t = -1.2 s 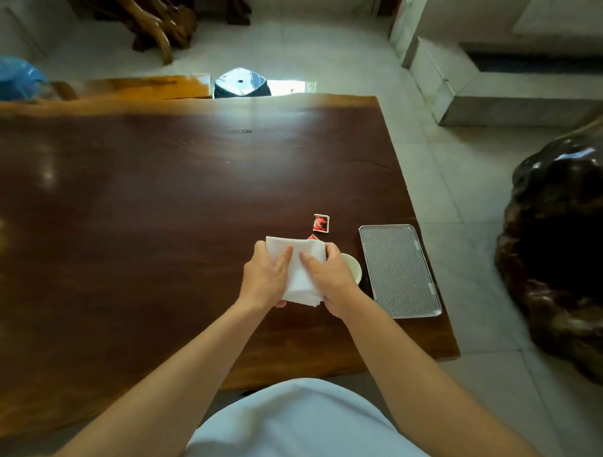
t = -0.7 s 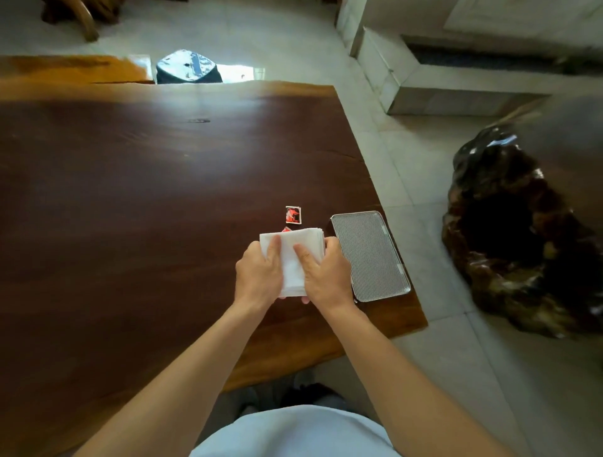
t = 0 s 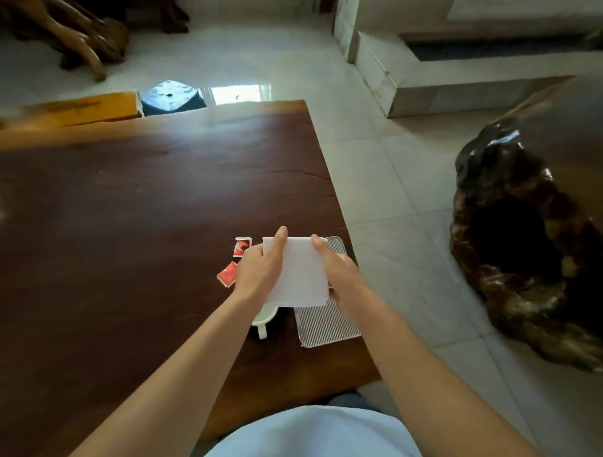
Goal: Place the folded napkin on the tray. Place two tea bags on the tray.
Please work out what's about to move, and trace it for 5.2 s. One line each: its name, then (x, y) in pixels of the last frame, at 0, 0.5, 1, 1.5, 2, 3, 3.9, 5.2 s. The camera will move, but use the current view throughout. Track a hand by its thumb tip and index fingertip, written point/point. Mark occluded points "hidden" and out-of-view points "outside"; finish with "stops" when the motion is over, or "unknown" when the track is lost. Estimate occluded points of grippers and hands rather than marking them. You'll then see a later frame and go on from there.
white folded napkin: (296, 271) (330, 263) (324, 259) (319, 253) stops
left hand: (283, 226)/(288, 259) (296, 237)/(314, 261) (303, 237)/(309, 256) (317, 258)/(303, 246) (317, 264)/(303, 247) (317, 264)/(302, 248) (230, 264)/(226, 257) (229, 275)/(228, 264)
right hand: (314, 236)/(304, 257) (341, 233)/(347, 250) (334, 237)/(335, 249) (327, 249)/(334, 234) (327, 263)/(328, 243) (324, 264)/(328, 244) (273, 241)/(267, 242) (254, 248)/(254, 247)

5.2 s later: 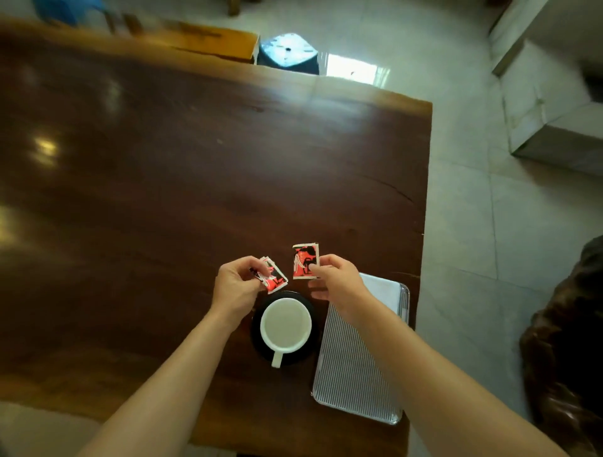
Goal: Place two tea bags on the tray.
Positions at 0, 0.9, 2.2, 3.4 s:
red tea bag packet: (271, 275) (372, 345) (342, 347) (350, 349)
red and black tea bag packet: (305, 261) (393, 356) (385, 358) (383, 360)
left hand: (269, 287)/(273, 276) (395, 365)/(378, 321) (349, 362)/(345, 362) (352, 358)/(355, 388)
right hand: (308, 268)/(309, 267) (396, 371)/(401, 348) (387, 370)/(396, 366) (386, 368)/(394, 374)

